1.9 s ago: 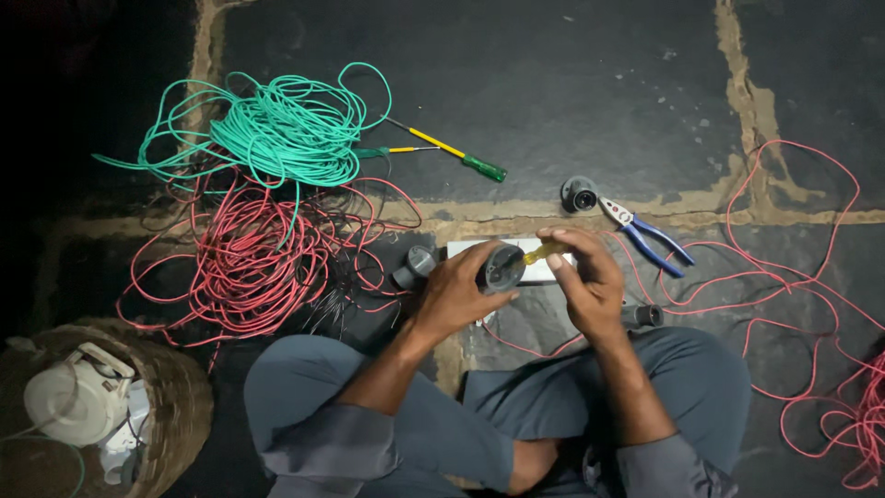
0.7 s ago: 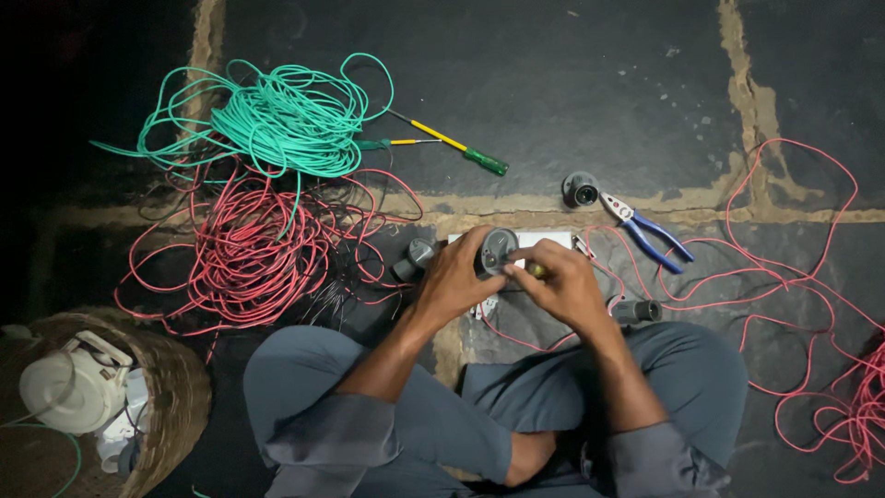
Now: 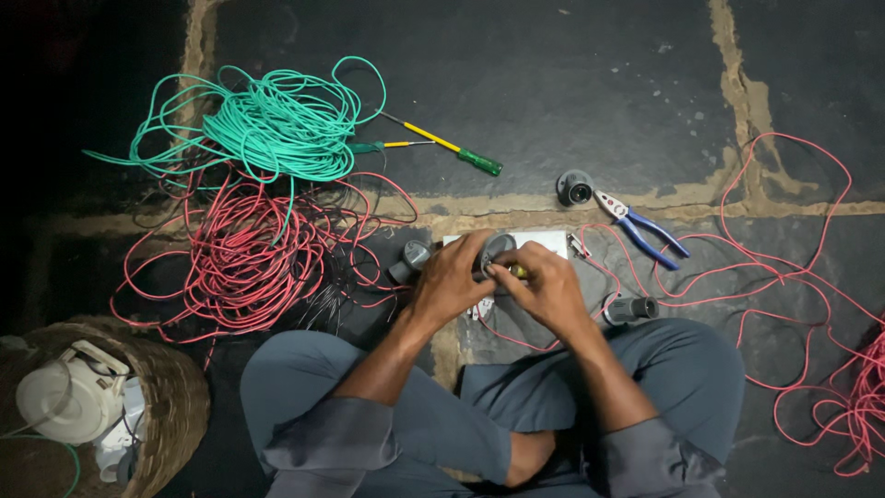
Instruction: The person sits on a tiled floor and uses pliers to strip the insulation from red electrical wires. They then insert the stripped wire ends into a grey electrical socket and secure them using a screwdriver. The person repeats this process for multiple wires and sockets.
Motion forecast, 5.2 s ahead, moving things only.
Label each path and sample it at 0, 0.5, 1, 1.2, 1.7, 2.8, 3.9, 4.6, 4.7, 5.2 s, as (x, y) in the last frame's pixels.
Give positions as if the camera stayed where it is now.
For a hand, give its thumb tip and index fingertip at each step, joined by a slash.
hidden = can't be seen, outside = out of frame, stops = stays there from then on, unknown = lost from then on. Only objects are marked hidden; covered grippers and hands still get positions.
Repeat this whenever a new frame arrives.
grey round bulb socket: (494, 255) (496, 256) (496, 257) (495, 256) (493, 262) (495, 258) (458, 243) (423, 217) stops
small yellow screwdriver: (517, 271) (513, 271) (512, 270) (511, 271) (514, 279) (513, 278) hidden hidden hidden (683, 257)
blue-handled pliers: (636, 225) (636, 225) (636, 225) (636, 225) (636, 225) (636, 225) (627, 219) (633, 207) (641, 205) (612, 237)
long red electrical wire: (536, 349) (536, 349) (536, 349) (536, 349) (536, 349) (536, 349) (536, 349) (618, 279) (620, 269) (531, 226)
left hand: (493, 278)/(490, 228) (492, 278)/(493, 233) (493, 280)/(495, 234) (494, 279)/(494, 232) (499, 287)/(497, 243) (498, 282)/(495, 234) (473, 271)/(461, 210) (606, 242)/(612, 225) (607, 250)/(604, 238) (501, 222)/(496, 220)
right hand: (496, 270)/(501, 262) (495, 269)/(501, 263) (496, 271)/(501, 262) (495, 270)/(502, 263) (503, 282)/(503, 269) (502, 280)/(501, 266) (661, 218)/(664, 209) (634, 220)/(658, 211) (633, 215)/(656, 217) (593, 280)/(579, 250)

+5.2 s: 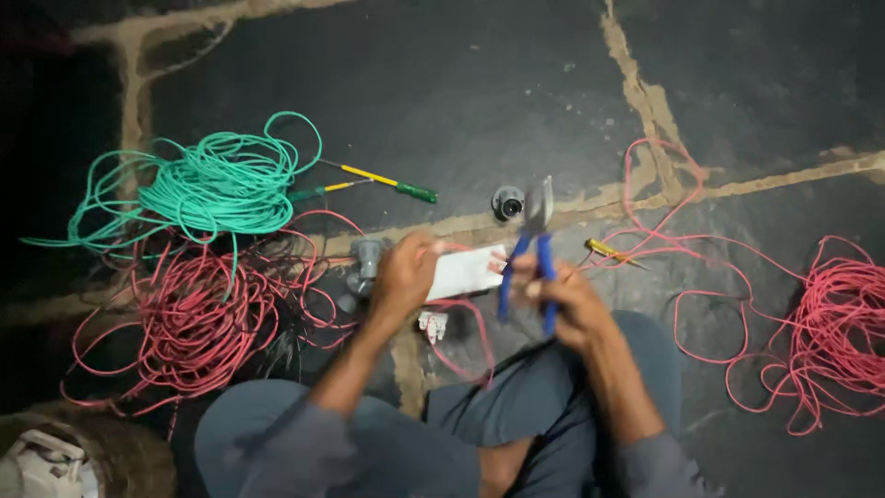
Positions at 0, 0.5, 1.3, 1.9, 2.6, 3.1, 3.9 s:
blue-handled pliers: (532, 246) (462, 300) (451, 304) (458, 298) (467, 288) (466, 300) (485, 280)
long red electrical wire: (456, 248) (401, 240) (402, 246) (414, 254) (439, 271) stops
left hand: (436, 247)/(433, 245) (382, 245)/(383, 245) (388, 252)/(385, 255) (398, 255)/(396, 256) (435, 274)/(433, 276) (439, 278)/(436, 280) (442, 268)/(437, 271)
right hand: (528, 289)/(513, 262) (479, 337)/(454, 316) (463, 339)/(445, 320) (469, 330)/(452, 313) (474, 308)/(464, 291) (464, 309)/(448, 314) (475, 290)/(485, 298)

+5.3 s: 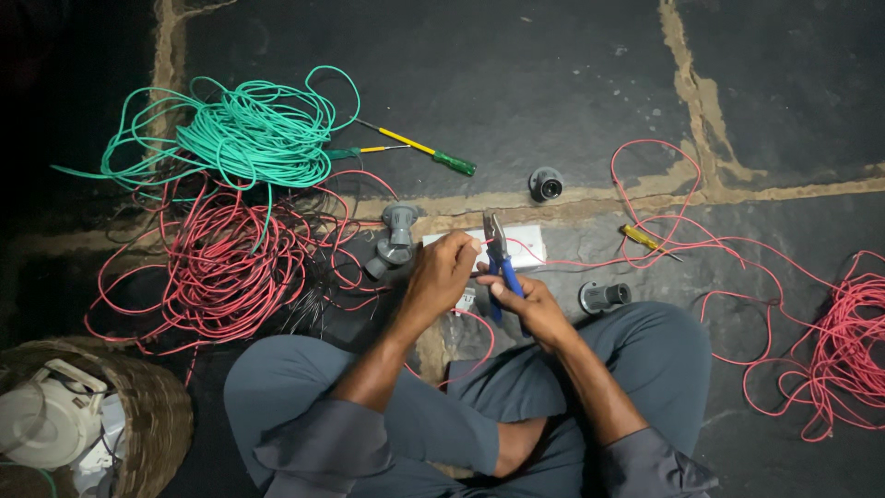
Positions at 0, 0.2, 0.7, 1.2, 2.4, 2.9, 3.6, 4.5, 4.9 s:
blue-handled pliers: (502, 266) (502, 268) (503, 266) (511, 275) (497, 272) (499, 277) (503, 286) (493, 286) (516, 305)
long red electrical wire: (484, 245) (484, 248) (487, 248) (493, 259) (487, 251) (484, 259) (491, 252) (477, 243) (499, 258)
left hand: (473, 246)/(472, 249) (473, 251)/(480, 263) (479, 254)/(483, 263) (488, 262)/(484, 265) (483, 256)/(479, 260) (482, 261)/(477, 261) (476, 280)/(489, 257) (445, 177)/(452, 216) (488, 171)/(487, 213)
right hand: (494, 288)/(480, 282) (494, 290)/(481, 282) (497, 284)/(501, 275) (495, 292)/(502, 303) (495, 297)/(484, 297) (495, 307)/(487, 305) (497, 295)/(491, 316) (479, 308)/(492, 318) (493, 335)/(497, 342)

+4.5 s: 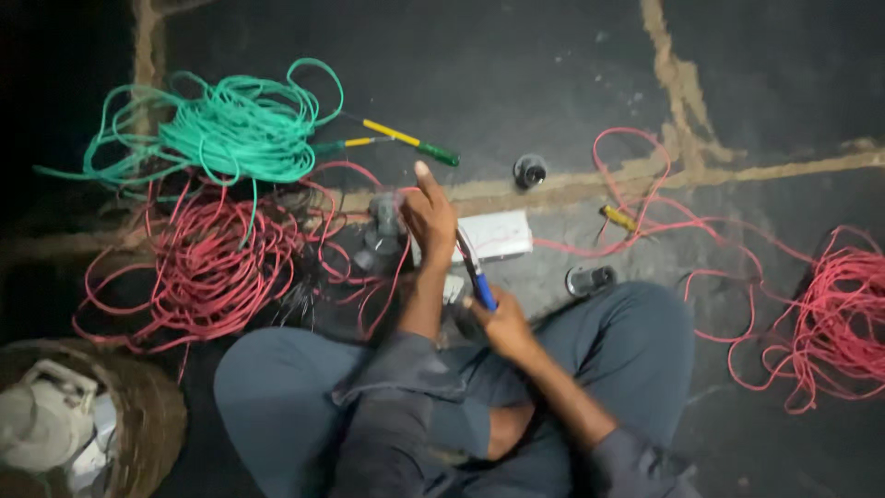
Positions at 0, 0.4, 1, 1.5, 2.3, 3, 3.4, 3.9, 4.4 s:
blue-handled pliers: (478, 278) (500, 296) (494, 277) (487, 267) (484, 273) (493, 273) (485, 272) (479, 274) (477, 280)
long red electrical wire: (460, 235) (481, 249) (466, 238) (471, 247) (470, 259) (475, 261) (470, 258) (462, 256) (462, 259)
left hand: (425, 171)/(435, 209) (465, 162)/(468, 205) (458, 268)/(451, 246) (464, 251)/(462, 246) (459, 265)/(464, 279) (462, 263)/(472, 282) (464, 267)/(471, 270) (458, 260)/(456, 261) (455, 266)/(450, 269)
right hand: (465, 300)/(479, 309) (478, 327)/(483, 333) (478, 296)/(469, 293) (477, 296)/(467, 275) (475, 302)/(472, 279) (479, 290)/(489, 287) (475, 291)/(474, 283) (475, 301)/(472, 293) (475, 306)/(476, 305)

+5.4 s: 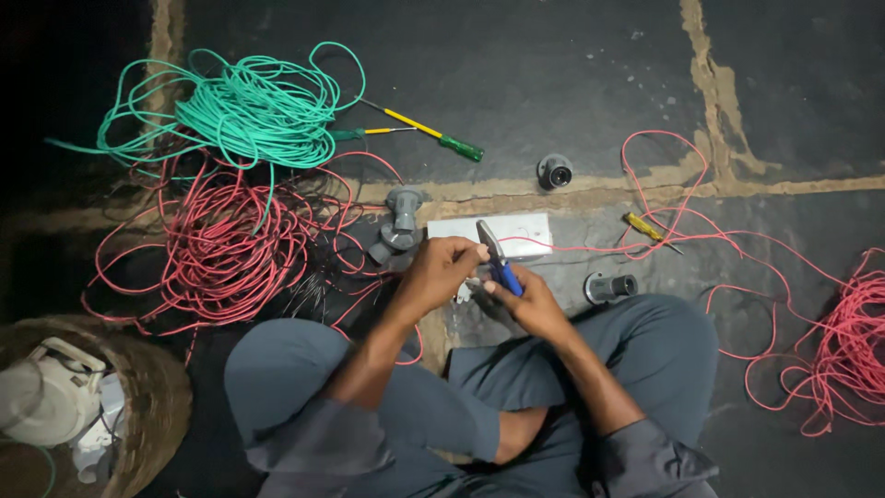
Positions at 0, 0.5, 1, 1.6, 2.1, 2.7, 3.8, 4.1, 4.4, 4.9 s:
left hand: (484, 253)/(486, 259) (482, 256)/(481, 261) (482, 255)/(475, 258) (474, 269)/(474, 268) (484, 262)/(479, 259) (487, 257)/(480, 258) (490, 265)/(494, 285) (487, 258)/(497, 278) (492, 258)/(491, 261) (480, 255)/(466, 261)
right hand: (489, 285)/(489, 278) (494, 298)/(483, 284) (490, 300)/(492, 294) (488, 306)/(493, 290) (480, 294)/(491, 301) (486, 286)/(494, 284) (495, 289)/(501, 282) (486, 289)/(495, 294) (491, 280)/(493, 278) (494, 292)/(501, 303)

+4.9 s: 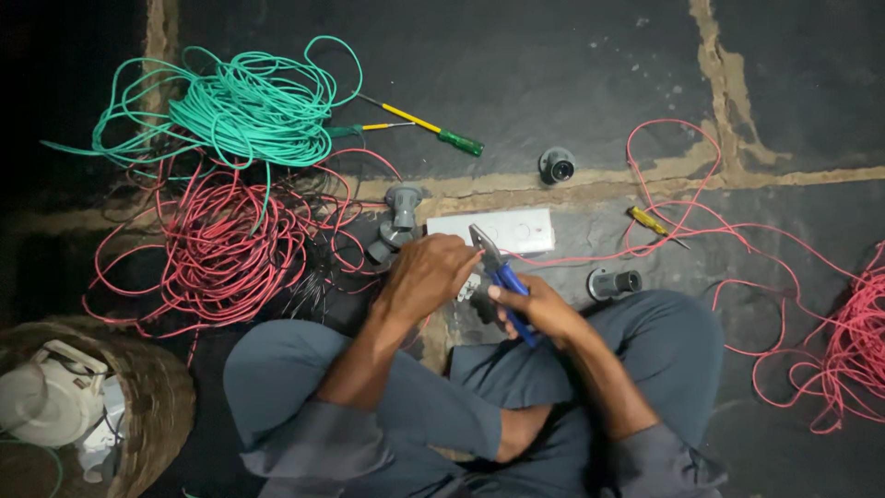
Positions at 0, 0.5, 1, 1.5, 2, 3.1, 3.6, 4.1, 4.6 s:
blue-handled pliers: (502, 277) (498, 275) (492, 275) (497, 271) (504, 272) (468, 293) (481, 301) (496, 270) (482, 271)
long red electrical wire: (483, 252) (484, 247) (477, 250) (485, 255) (486, 256) (454, 262) (471, 271) (438, 231) (470, 238)
left hand: (478, 256)/(464, 262) (481, 250)/(475, 252) (471, 251)/(475, 265) (478, 258)/(476, 275) (479, 257)/(480, 277) (406, 190)/(430, 213) (432, 179)/(447, 200) (440, 253)/(444, 265) (466, 253)/(459, 247)
right hand: (494, 292)/(501, 303) (487, 295)/(485, 289) (483, 298)/(484, 309) (485, 295)/(482, 298) (487, 292)/(498, 286) (458, 321)/(464, 323) (463, 330)/(466, 341) (490, 286)/(495, 275) (486, 290)/(480, 272)

